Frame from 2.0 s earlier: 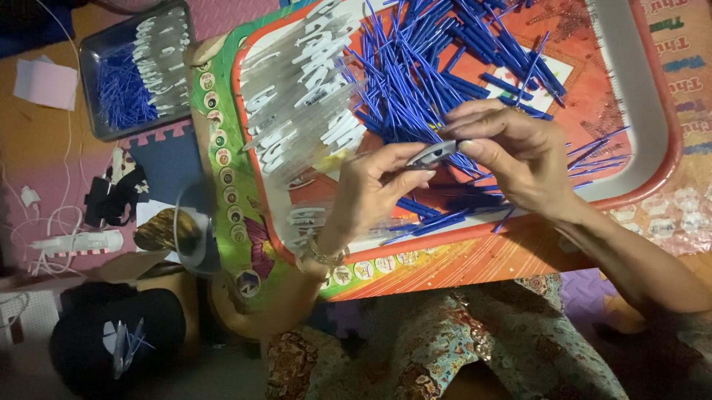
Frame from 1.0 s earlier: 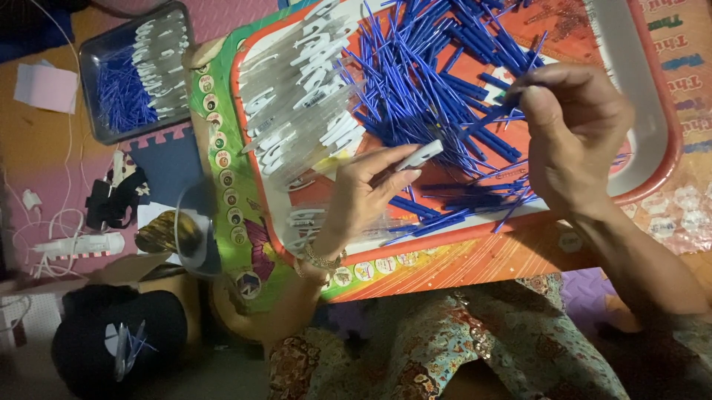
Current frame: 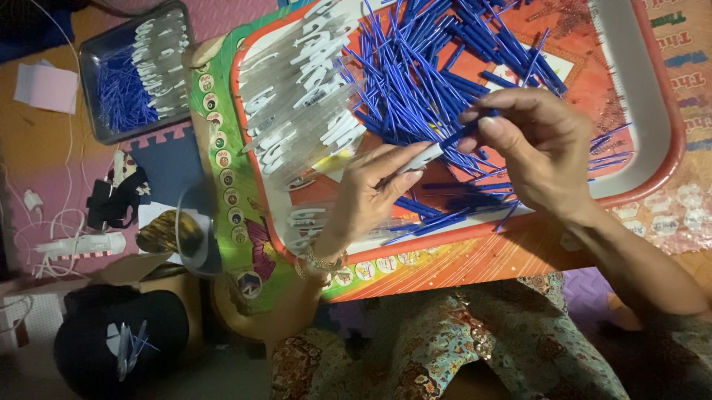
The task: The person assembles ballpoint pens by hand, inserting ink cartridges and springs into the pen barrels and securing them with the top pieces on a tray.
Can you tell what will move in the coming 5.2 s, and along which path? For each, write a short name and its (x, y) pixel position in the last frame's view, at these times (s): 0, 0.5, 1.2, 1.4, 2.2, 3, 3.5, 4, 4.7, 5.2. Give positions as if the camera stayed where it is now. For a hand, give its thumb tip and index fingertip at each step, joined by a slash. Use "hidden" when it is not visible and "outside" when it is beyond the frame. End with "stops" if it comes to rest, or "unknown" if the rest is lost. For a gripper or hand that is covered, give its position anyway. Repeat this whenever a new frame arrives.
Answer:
clear pen barrel with white clip: (409, 166) (416, 170) (415, 171) (415, 172) (79, 242) hidden hidden hidden hidden hidden
dark blue pen top piece: (465, 131) (465, 141) hidden hidden (41, 217) hidden hidden hidden hidden hidden
thin blue ink cartridge: hidden hidden hidden hidden hidden (626, 78) (591, 98) (507, 124) (608, 95) (545, 111)
left hand: (419, 176)/(423, 143) (422, 180)/(426, 149) (422, 179)/(428, 155) (422, 181)/(427, 157) (94, 234)/(92, 225) (185, 213)/(165, 211) (280, 160)/(286, 155) (478, 161)/(482, 129) (464, 150)/(474, 130) (465, 158)/(464, 130)
right hand: (484, 127)/(480, 106) (463, 150)/(474, 140) (454, 153)/(448, 146) (451, 155)/(446, 151) (448, 152)/(446, 136) (629, 96)/(645, 100) (576, 130)/(587, 129) (493, 141)/(497, 139) (582, 91)/(587, 95) (509, 123)/(506, 124)

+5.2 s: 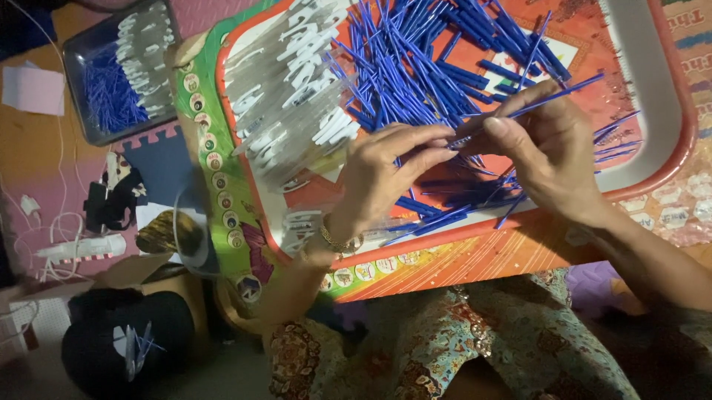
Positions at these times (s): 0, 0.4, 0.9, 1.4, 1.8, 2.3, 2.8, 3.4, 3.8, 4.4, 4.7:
thin blue ink cartridge: (527, 109) (514, 110) (488, 139) (464, 151) hidden hidden hidden hidden hidden hidden hidden
small metal spring: (457, 142) (447, 151) (427, 169) hidden hidden hidden hidden hidden hidden hidden hidden
clear pen barrel with white clip: hidden (366, 197) (370, 179) (396, 166) (384, 134) (395, 146) (411, 157) (414, 163) (410, 161) stops
dark blue pen top piece: hidden hidden hidden hidden hidden (473, 125) (482, 112) (473, 119) (467, 128) hidden hidden
left hand: (449, 158)/(446, 129) (382, 203)/(380, 182) (384, 186)/(382, 174) (416, 176)/(414, 150) (389, 145)/(390, 121) (413, 158)/(410, 113) (417, 168)/(425, 125) (419, 169)/(428, 133) (420, 174)/(425, 141) (419, 168)/(420, 145) (420, 171)/(421, 147)
right hand: (491, 122)/(489, 123) (488, 122)/(490, 120) (456, 151)/(451, 157) (433, 172)/(428, 147) (457, 200)/(447, 176) (470, 141)/(468, 119) (475, 132)/(489, 65) (469, 125)/(490, 94) (472, 130)/(476, 116) (441, 162)/(442, 131) (446, 140)/(447, 129)

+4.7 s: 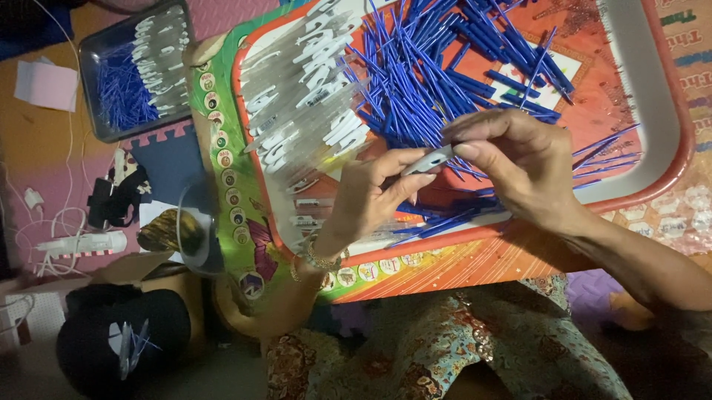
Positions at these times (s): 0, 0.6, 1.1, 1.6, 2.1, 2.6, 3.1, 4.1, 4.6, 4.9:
thin blue ink cartridge: hidden hidden hidden hidden hidden hidden (548, 118) (615, 119) (551, 131) (566, 118)
clear pen barrel with white clip: hidden hidden (355, 201) (355, 201) (355, 201) (355, 201) hidden hidden hidden (369, 192)
left hand: (427, 178)/(428, 155) (426, 171)/(427, 148) (195, 240)/(213, 201) (209, 223)/(205, 223) (211, 217)/(190, 213) (233, 148)/(234, 137) (444, 168)/(448, 140) (478, 146)/(483, 132) (471, 166)/(468, 142) (386, 200)/(382, 181)
right hand: (454, 148)/(455, 138) (453, 149)/(448, 130) (489, 123)/(485, 96) (474, 179)/(471, 164) (478, 180)/(485, 176) (575, 102)/(592, 113) (544, 139)/(550, 132) (558, 125)/(556, 120) (507, 145)/(502, 145) (518, 130)/(512, 130)

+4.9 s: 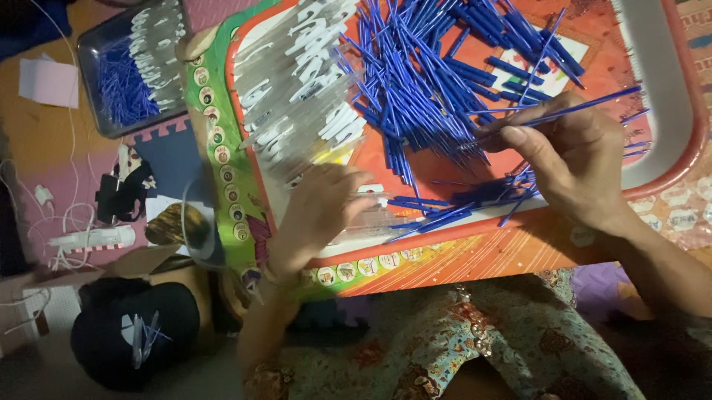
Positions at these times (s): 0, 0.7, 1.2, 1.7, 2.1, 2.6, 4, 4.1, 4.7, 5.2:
thin blue ink cartridge: (554, 116) (538, 130) (546, 142) (507, 131) hidden hidden hidden hidden hidden hidden
small metal spring: (468, 146) (447, 160) (449, 159) hidden hidden hidden hidden hidden hidden hidden
clear pen barrel with white clip: (358, 191) (367, 173) (415, 167) (428, 163) (423, 151) (423, 152) (431, 164) (433, 162) (419, 158) (122, 225)
dark blue pen top piece: hidden hidden hidden hidden (494, 129) (537, 120) (493, 138) (491, 136) hidden hidden
left hand: (376, 198)/(372, 179) (386, 175)/(386, 163) (425, 181)/(429, 150) (439, 178)/(442, 147) (435, 169)/(440, 121) (430, 161)/(446, 122) (448, 179)/(457, 141) (448, 178)/(457, 138) (414, 171)/(432, 141) (127, 225)/(124, 220)
right hand: (505, 129)/(500, 129) (486, 147)/(485, 144) (493, 157)/(515, 160) (464, 159)/(452, 149) (515, 136)/(501, 115) (510, 148)/(518, 123) (484, 147)/(486, 127) (481, 149)/(500, 120) (488, 154)/(491, 98) (516, 140)/(495, 110)

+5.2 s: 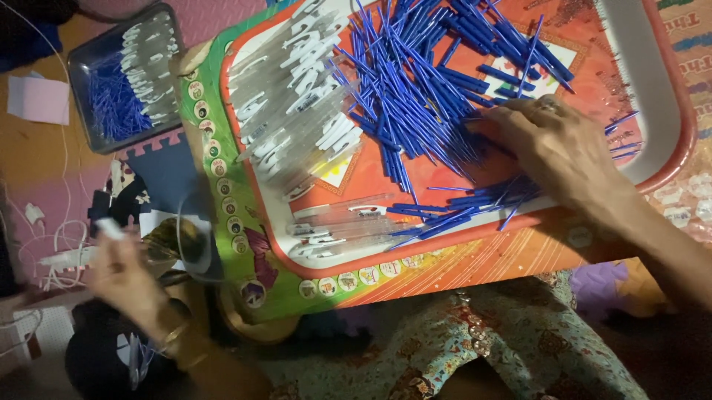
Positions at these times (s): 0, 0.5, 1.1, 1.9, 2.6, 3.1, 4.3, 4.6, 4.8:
thin blue ink cartridge: hidden hidden hidden (469, 134) (519, 123) (527, 130) (468, 145) (462, 146) (473, 137)
small metal spring: hidden hidden hidden (452, 132) (434, 127) (452, 139) (409, 169) (398, 169) (409, 162)
clear pen barrel with white clip: (343, 204) (343, 204) (343, 204) hidden hidden hidden (349, 194) (369, 184) (366, 179)
left hand: (121, 238)/(118, 232) (201, 232)/(209, 228) (186, 183)/(174, 169) (448, 149)/(446, 124) (430, 134)/(435, 117) (443, 147)/(449, 128) (363, 188)/(363, 188) (386, 188)/(383, 170) (385, 181)/(382, 162)
right hand: (501, 139)/(479, 111) (561, 113)/(532, 102) (609, 69)/(624, 81) (472, 135)/(473, 121) (529, 111)/(541, 132) (526, 138)/(532, 105) (496, 131)/(482, 125) (490, 135)/(475, 131) (503, 125)/(487, 120)

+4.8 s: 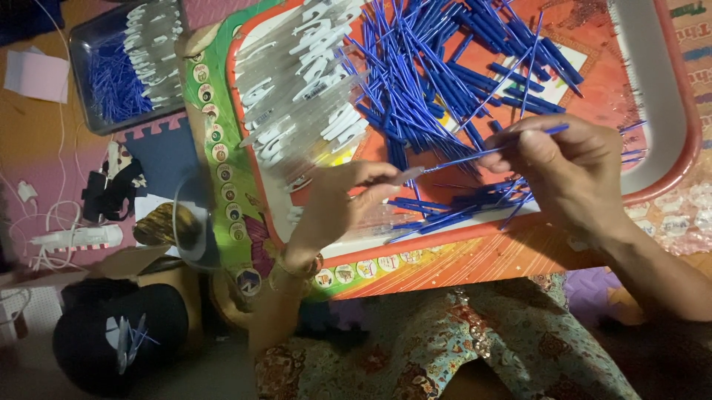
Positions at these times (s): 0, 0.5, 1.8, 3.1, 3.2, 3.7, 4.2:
thin blue ink cartridge: (489, 151) (508, 145) (504, 175) hidden hidden hidden hidden
clear pen barrel with white clip: (376, 186) (352, 142) (443, 172) (447, 177) (445, 178) (443, 183) (437, 174)
dark blue pen top piece: hidden hidden hidden (527, 138) (522, 139) (513, 148) (510, 146)
left hand: (395, 188)/(393, 169) (315, 132)/(309, 112) (447, 181)/(449, 148) (447, 192)/(463, 152) (446, 193)/(464, 153) (444, 197)/(464, 156) (437, 184)/(453, 154)
right hand: (522, 142)/(505, 135) (553, 133)/(535, 129) (492, 192)/(485, 156) (519, 150)/(507, 132) (528, 143)/(506, 121) (518, 153)/(524, 135) (511, 152)/(516, 135)

